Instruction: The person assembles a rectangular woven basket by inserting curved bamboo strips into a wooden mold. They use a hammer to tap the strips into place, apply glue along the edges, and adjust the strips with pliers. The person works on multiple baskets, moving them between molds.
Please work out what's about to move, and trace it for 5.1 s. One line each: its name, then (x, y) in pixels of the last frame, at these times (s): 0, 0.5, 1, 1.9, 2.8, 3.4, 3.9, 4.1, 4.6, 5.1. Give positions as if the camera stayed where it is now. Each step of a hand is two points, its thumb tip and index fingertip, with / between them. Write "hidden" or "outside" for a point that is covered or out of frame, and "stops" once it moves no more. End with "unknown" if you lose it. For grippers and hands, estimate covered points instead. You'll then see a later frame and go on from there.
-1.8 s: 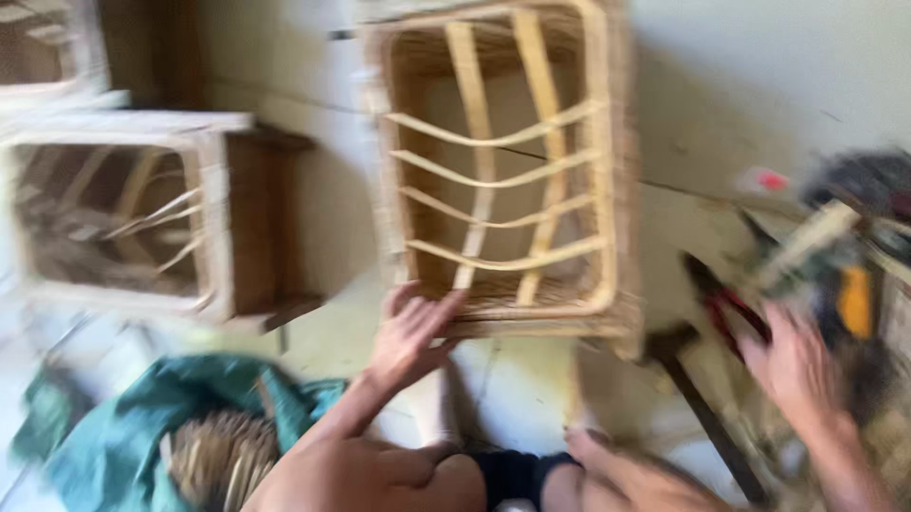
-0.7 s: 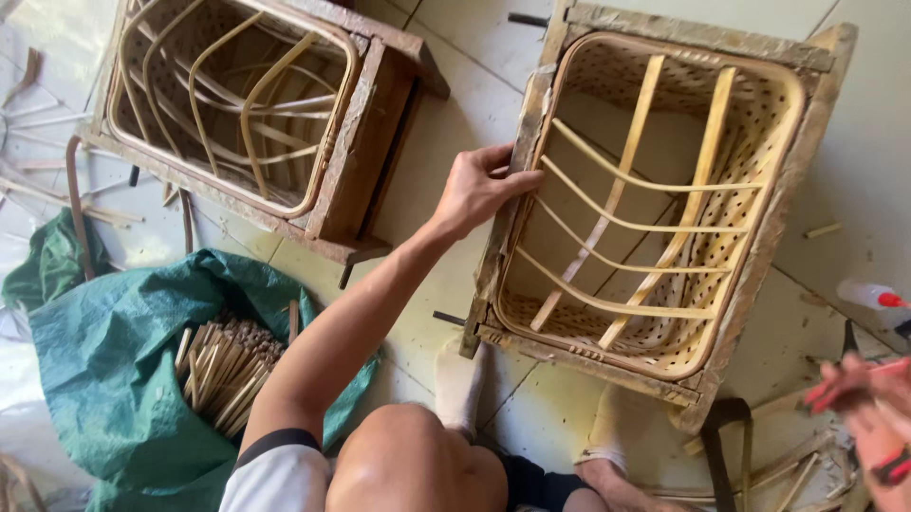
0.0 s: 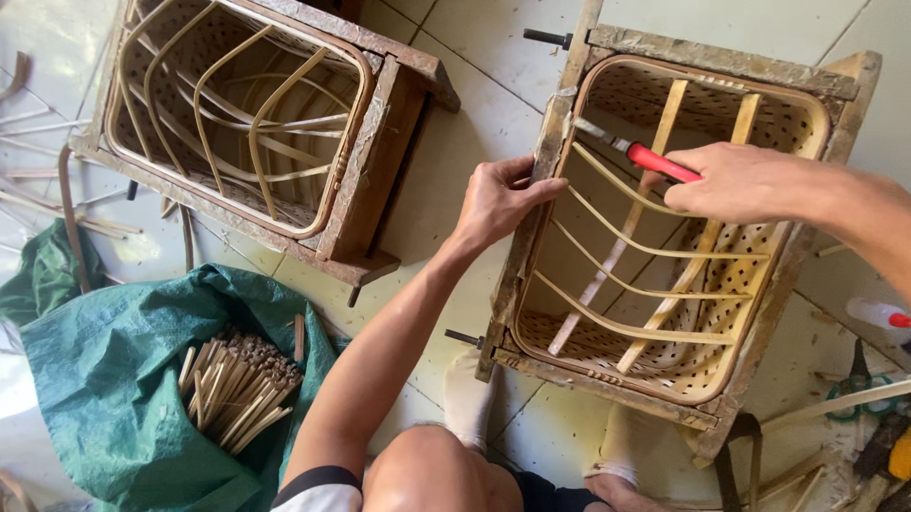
red-handled pliers: (643, 156) (639, 155) (628, 229) (624, 280) (711, 167) (648, 113) (846, 119) (743, 133) (798, 253) (783, 282)
left hand: (560, 185)/(544, 165) (565, 182)/(541, 154) (532, 256)/(519, 213) (508, 312)/(506, 265) (535, 164)/(533, 143) (581, 110)/(560, 82) (548, 360)/(547, 326) (527, 380)/(551, 336) (567, 273)/(594, 237) (686, 131)/(743, 83)
right hand: (677, 207)/(662, 181) (673, 193)/(693, 200) (667, 282)/(658, 259) (657, 342)/(644, 322) (716, 229)/(699, 211) (658, 156)/(677, 164) (802, 168)/(780, 184) (719, 149)/(712, 184) (782, 256)/(782, 290) (707, 144)/(716, 142)

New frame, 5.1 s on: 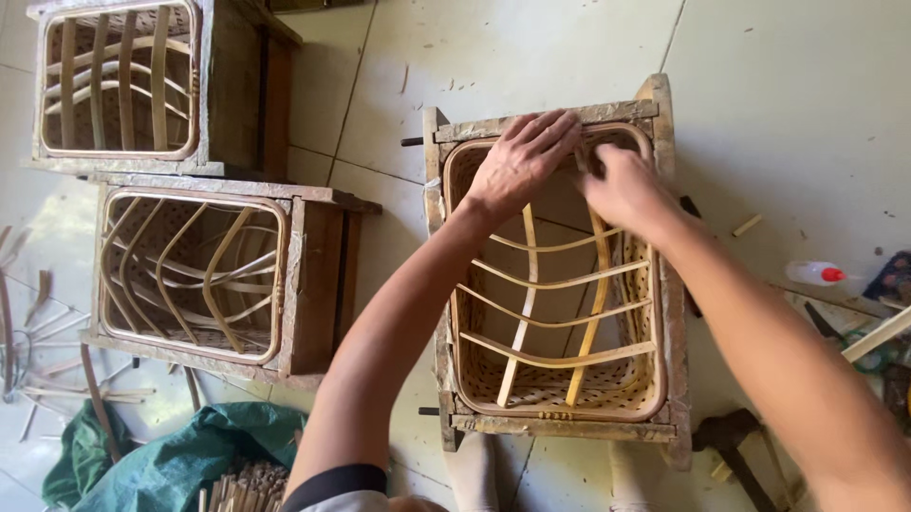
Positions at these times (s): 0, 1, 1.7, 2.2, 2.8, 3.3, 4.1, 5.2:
hammer: (737, 458) (737, 458) (731, 464) (786, 457) (674, 384) (469, 287) (560, 355) (692, 325)
left hand: (559, 165)/(581, 118) (493, 230)/(520, 204) (475, 418)/(512, 394) (456, 345)/(444, 312) (429, 365)/(439, 341) (436, 385)/(438, 350) (444, 388)/(437, 365) (495, 411)/(481, 381)
right hand: (582, 169)/(594, 163) (655, 232)/(664, 208) (720, 479)/(752, 476) (781, 486)/(774, 488) (687, 417)/(682, 398) (480, 301)/(482, 296) (583, 389)/(572, 365) (693, 342)/(687, 334)

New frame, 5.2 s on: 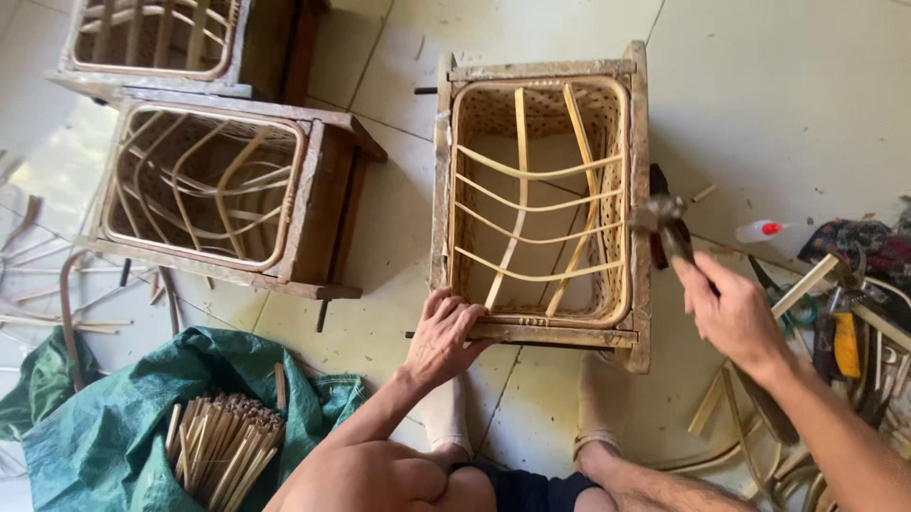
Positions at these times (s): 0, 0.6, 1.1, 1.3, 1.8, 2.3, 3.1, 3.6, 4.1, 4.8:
hammer: (683, 259) (655, 72) (597, 47) (556, 46) (443, 80) (539, 158) (619, 254) stops
white glue bottle with red cap: (759, 230) (759, 230) (759, 230) (759, 230) (759, 230) (759, 230) (759, 230) (789, 212) (560, 75) (508, 50)
left hand: (493, 341)/(483, 306) (491, 340)/(480, 301) (438, 265)/(433, 244) (447, 254)/(439, 237) (450, 248)/(444, 230) (441, 250)/(426, 232) (486, 347)/(498, 293) (488, 339)/(483, 278) (473, 119)/(427, 85) (465, 125)/(432, 93)
right hand: (683, 276)/(678, 274) (655, 82)/(653, 106) (602, 69)/(609, 83) (570, 66)/(580, 87) (468, 99)/(463, 95) (572, 194)/(565, 173) (697, 370)/(707, 370) (774, 221)/(794, 229) (583, 120)/(594, 83) (551, 87)/(553, 58)

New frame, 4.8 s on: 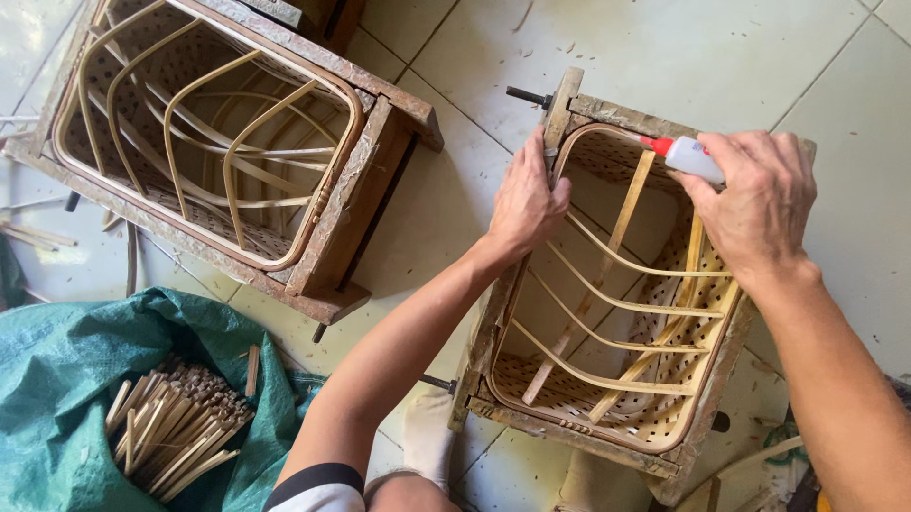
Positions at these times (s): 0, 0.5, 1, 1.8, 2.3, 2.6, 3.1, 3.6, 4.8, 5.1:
white glue bottle with red cap: (690, 156) (684, 148) (706, 159) (752, 175) (768, 181) (811, 198) (810, 203) (761, 305) (736, 357) (726, 386)
left hand: (563, 182)/(535, 126) (561, 181)/(536, 126) (562, 181)/(538, 125) (557, 182)/(534, 124) (553, 182)/(537, 128) (556, 182)/(536, 123) (552, 184)/(532, 122) (583, 176)/(545, 126) (570, 179)/(548, 131) (580, 169)/(543, 131)
right hand: (681, 183)/(702, 155) (683, 166)/(700, 148) (700, 174)/(721, 155) (748, 189)/(770, 173) (764, 196)/(781, 180) (800, 216)/(826, 194) (802, 220)/(827, 202) (766, 307)/(751, 306) (735, 355)/(726, 363) (724, 384)/(715, 389)

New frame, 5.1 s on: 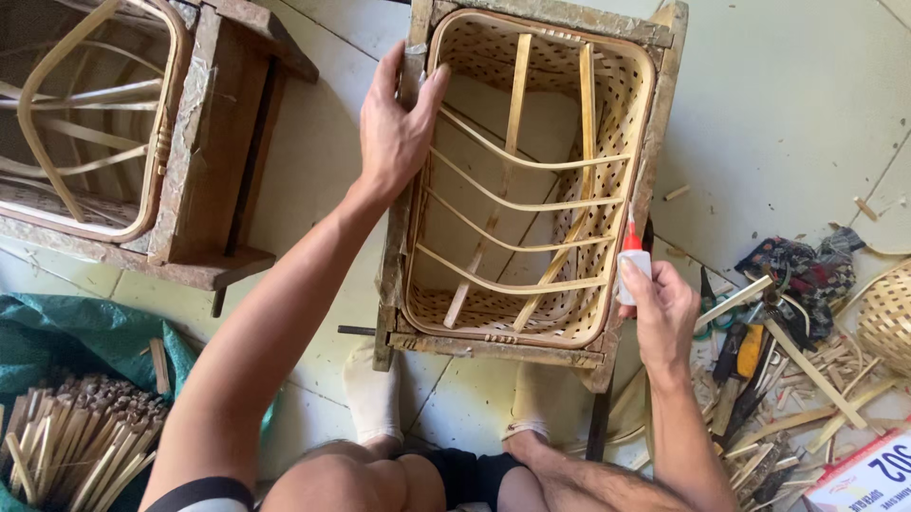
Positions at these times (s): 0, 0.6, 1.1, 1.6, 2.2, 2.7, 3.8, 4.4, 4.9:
white glue bottle with red cap: (633, 272) (626, 332) (620, 367) (611, 405) (617, 372) (608, 371) (539, 365) (508, 361) (487, 271)
left hand: (442, 72)/(398, 38) (418, 208)/(397, 167) (435, 298)/(389, 237) (431, 302)/(390, 248) (424, 329)/(396, 275) (422, 323)/(392, 278) (374, 317)/(389, 284) (366, 319)/(387, 285) (379, 322)/(387, 285)
right hand: (629, 269)/(626, 277) (620, 326)/(618, 329) (617, 361)/(614, 366) (603, 403)/(602, 401) (621, 390)/(626, 359) (612, 390)/(617, 356) (547, 381)/(546, 351) (518, 377)/(514, 346) (508, 280)/(488, 250)

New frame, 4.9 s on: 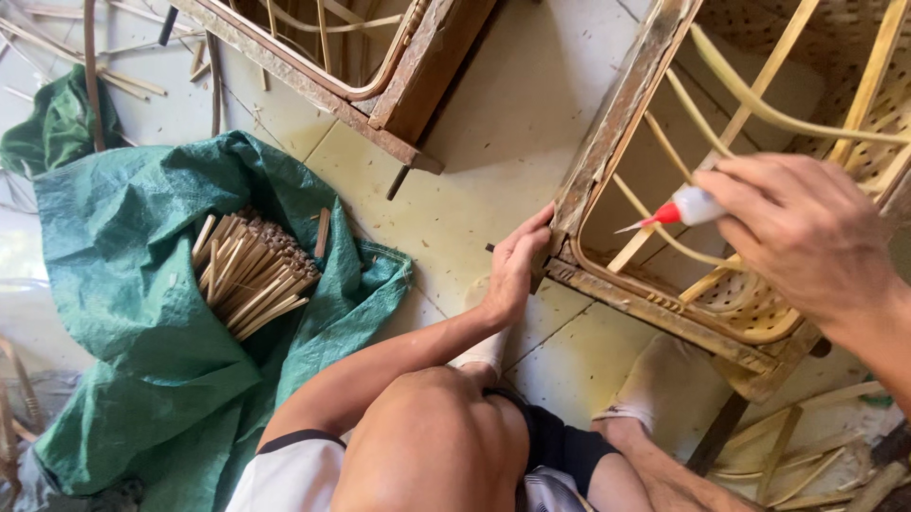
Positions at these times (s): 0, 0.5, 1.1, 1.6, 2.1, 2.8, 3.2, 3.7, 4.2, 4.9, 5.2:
white glue bottle with red cap: (693, 205) (629, 172) (639, 119) (648, 98) (682, 25) outside outside outside outside outside outside
left hand: (541, 233)/(554, 204) (568, 249)/(557, 202) (567, 244)/(555, 195) (568, 231)/(554, 194) (567, 228)/(552, 192) (567, 228)/(554, 189) (564, 228)/(553, 188) stops
right hand: (712, 222)/(708, 181) (659, 164)/(631, 141) (666, 99)/(644, 79) (675, 81)/(649, 67) outside outside outside outside outside outside outside

